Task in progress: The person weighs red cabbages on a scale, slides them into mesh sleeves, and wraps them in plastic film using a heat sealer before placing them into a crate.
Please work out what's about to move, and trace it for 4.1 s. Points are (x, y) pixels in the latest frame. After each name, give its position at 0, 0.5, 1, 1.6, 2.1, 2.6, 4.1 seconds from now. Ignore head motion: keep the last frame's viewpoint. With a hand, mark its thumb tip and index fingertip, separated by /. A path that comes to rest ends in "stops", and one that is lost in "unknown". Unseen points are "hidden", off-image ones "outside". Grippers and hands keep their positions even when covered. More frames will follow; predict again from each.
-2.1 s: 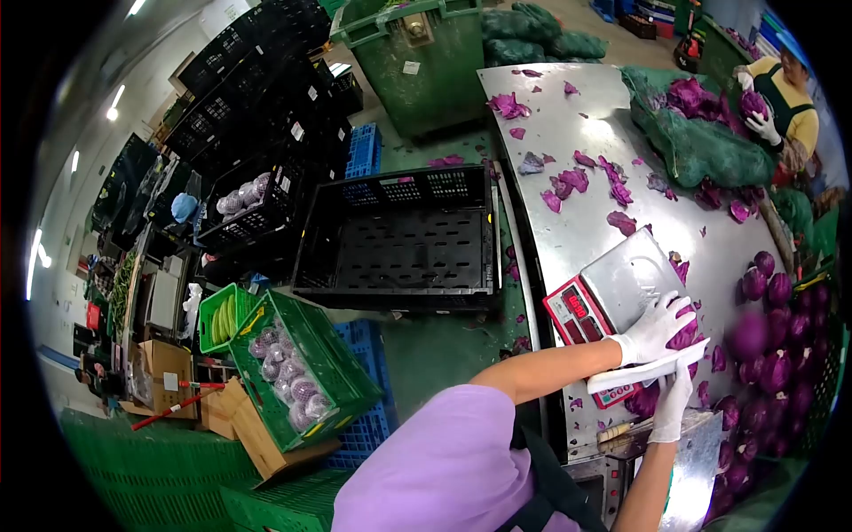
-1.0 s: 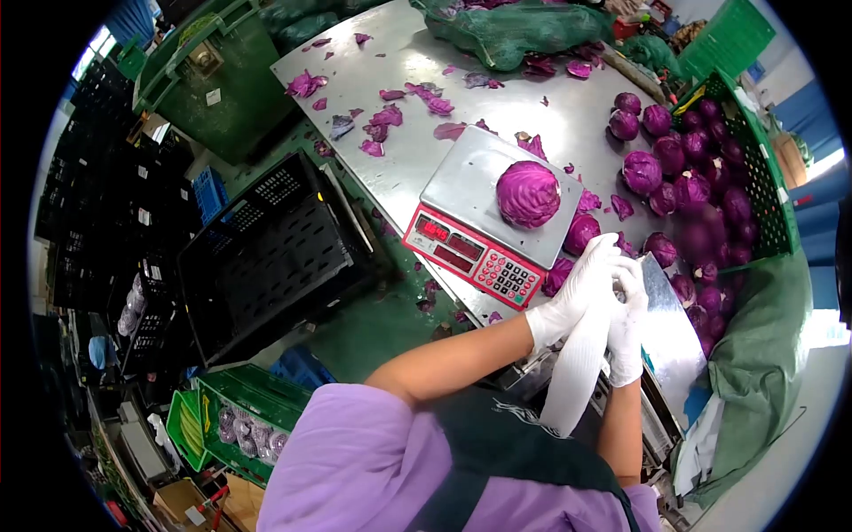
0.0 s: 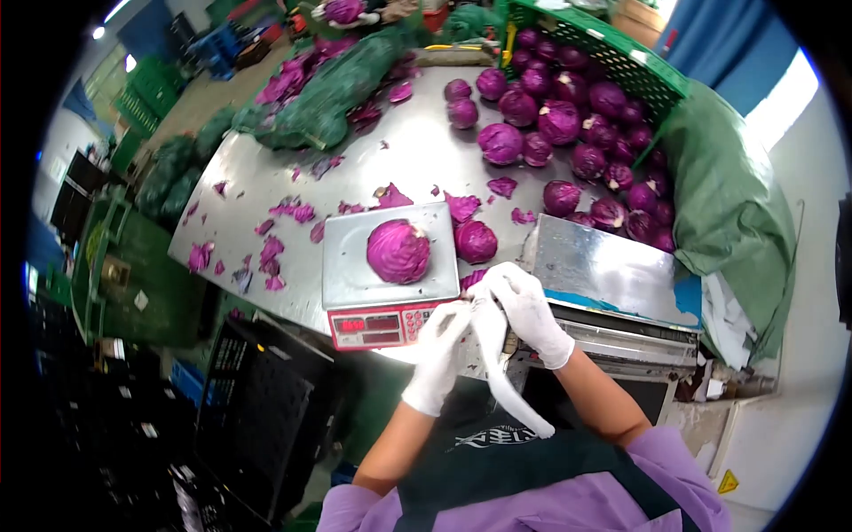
red cabbage: (398, 251) (398, 251) (398, 251) (398, 251) (392, 247) (412, 293) (643, 285)
white foam mesh sleeve: (498, 362) (491, 387) (412, 344) (418, 357) (398, 259) (428, 344) (639, 282)
left hand: (465, 315)/(469, 311) (422, 304)/(441, 307) (363, 317)/(388, 301) (333, 319)/(367, 310) (368, 264)/(383, 257) (353, 290)/(403, 270) (560, 321)/(584, 311)
right hand: (489, 280)/(483, 285) (479, 343)/(470, 348) (476, 354)/(456, 365) (483, 342)/(480, 347) (416, 203)/(419, 206) (485, 331)/(469, 340) (691, 348)/(679, 335)

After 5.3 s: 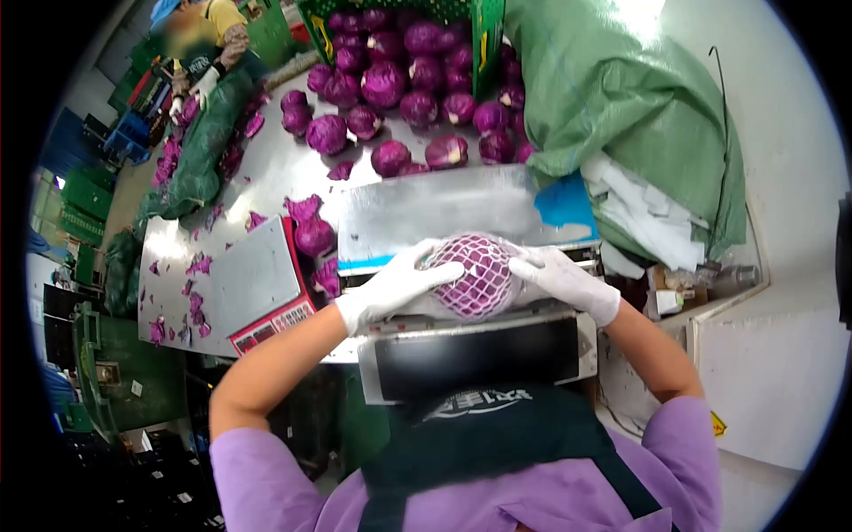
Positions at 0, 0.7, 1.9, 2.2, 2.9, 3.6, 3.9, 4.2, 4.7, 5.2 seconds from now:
red cabbage: (473, 275) (452, 359) (372, 409) (332, 449) (232, 316) (225, 298) (212, 335) (229, 435) hidden hidden
white foam mesh sleeve: (473, 275) (452, 360) (372, 409) (332, 452) (232, 316) (225, 298) (212, 335) (229, 435) hidden hidden
clear plastic film: (473, 282) (470, 359) (369, 407) (329, 449) (230, 317) (225, 298) (212, 335) (229, 435) hidden hidden
left hand: (458, 267)/(460, 249) (396, 405)/(394, 402) (358, 358)/(361, 353) (338, 374)/(359, 368) (212, 316)/(224, 303) (221, 307)/(205, 299) (202, 343)/(198, 334) (213, 424)/(216, 439) (236, 252)/(220, 245) (276, 243)/(266, 227)
right hand: (508, 265)/(499, 256) (550, 346)/(548, 345) (333, 373)/(326, 368) (263, 447)/(263, 433) (230, 320)/(236, 283) (245, 274)/(265, 254) (222, 340)/(221, 315) (246, 319)/(248, 295) (546, 173)/(551, 168) (630, 205)/(634, 204)

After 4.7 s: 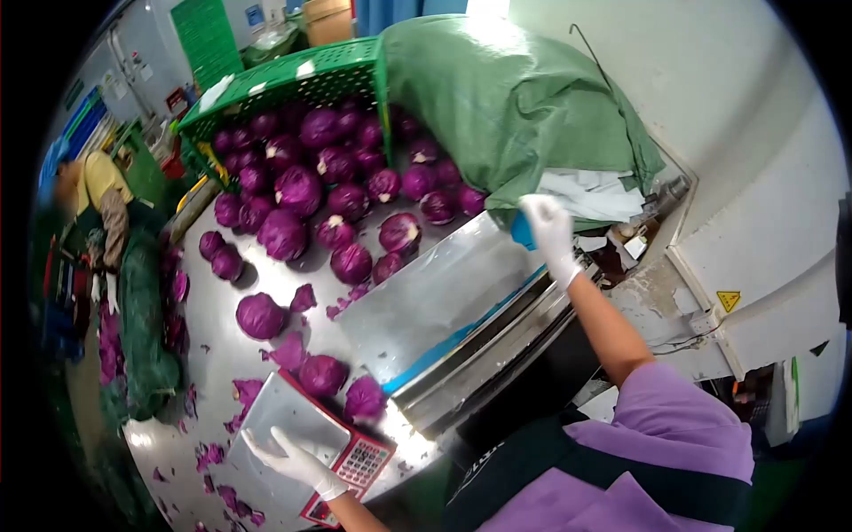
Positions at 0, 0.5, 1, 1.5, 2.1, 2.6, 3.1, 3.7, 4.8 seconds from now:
red cabbage: (261, 317) (261, 317) (261, 317) (261, 317) (261, 317) (261, 317) (261, 317) (261, 317) (233, 351)
white foam mesh sleeve: hidden hidden (496, 445) (442, 453) (414, 403) (378, 425) (346, 398) (397, 425) (232, 344)
left hand: (269, 434)/(244, 435) (316, 403)/(292, 393) (377, 372)/(372, 336) (330, 422)/(339, 378) (331, 425)/(322, 396) (312, 459)/(296, 436) (307, 484)/(320, 472) (358, 495)/(375, 479) (199, 360)/(220, 339)
right hand: (524, 210)/(522, 203) (571, 195)/(572, 192) (483, 437)/(450, 426) (372, 428)/(355, 408) (358, 425)/(363, 422) (349, 465)/(351, 465) (339, 444)/(327, 427) (346, 419)/(332, 401) (222, 323)/(218, 322)

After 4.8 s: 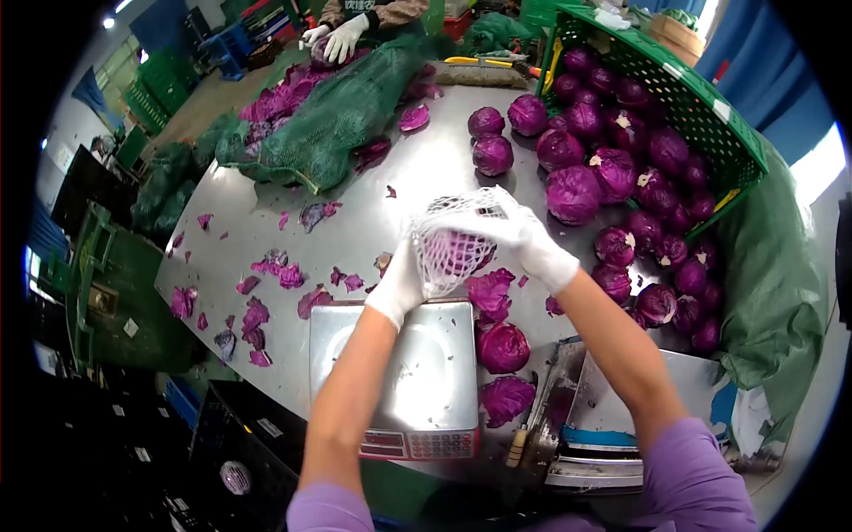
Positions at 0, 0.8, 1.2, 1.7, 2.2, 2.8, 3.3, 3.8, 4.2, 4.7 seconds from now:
red cabbage: (457, 247) (547, 470) (691, 442) (685, 419) (685, 419) (685, 419) (671, 484) (613, 521) (629, 528) (548, 512)
white foam mesh sleeve: (457, 237) (540, 455) (682, 424) (674, 407) (674, 407) (674, 407) (662, 478) (607, 517) (621, 521) (544, 507)
clear plastic film: hidden hidden hidden hidden (656, 459) (740, 403) (679, 490) (627, 524) outside (563, 517)
left hand: (409, 215)/(456, 222) (531, 455)/(563, 439) (688, 438)/(680, 419) (658, 430)/(651, 407) (600, 467)/(616, 454) (731, 404)/(724, 368) (691, 492)/(675, 468) outside outside (475, 486)/(473, 480)
right hand: (486, 217)/(475, 207) (607, 449)/(599, 442) (730, 439)/(731, 406) (720, 425)/(722, 406) (693, 462)/(691, 455) (767, 407)/(770, 378) (701, 486)/(691, 461) outside/(661, 531) (691, 509)/(685, 509) (636, 498)/(632, 498)

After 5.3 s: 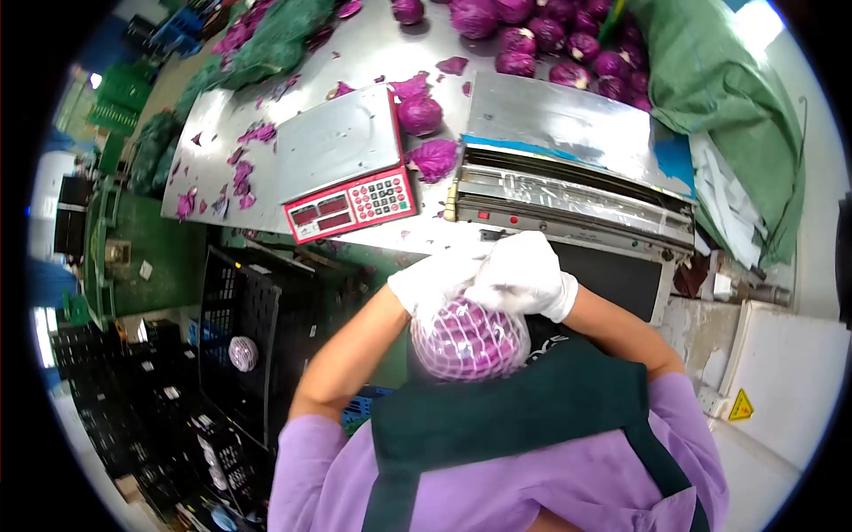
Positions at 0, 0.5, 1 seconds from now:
red cabbage: (470, 338) (422, 303) (232, 344)
white foam mesh sleeve: (470, 338) (427, 303) (233, 344)
clear plastic film: (470, 335) (416, 305) (231, 343)
left hand: (493, 271)/(500, 257) (420, 289)/(430, 263) (228, 344)/(227, 337)
right hand: (463, 290)/(478, 281) (423, 220)/(405, 222) (500, 139)/(486, 152)

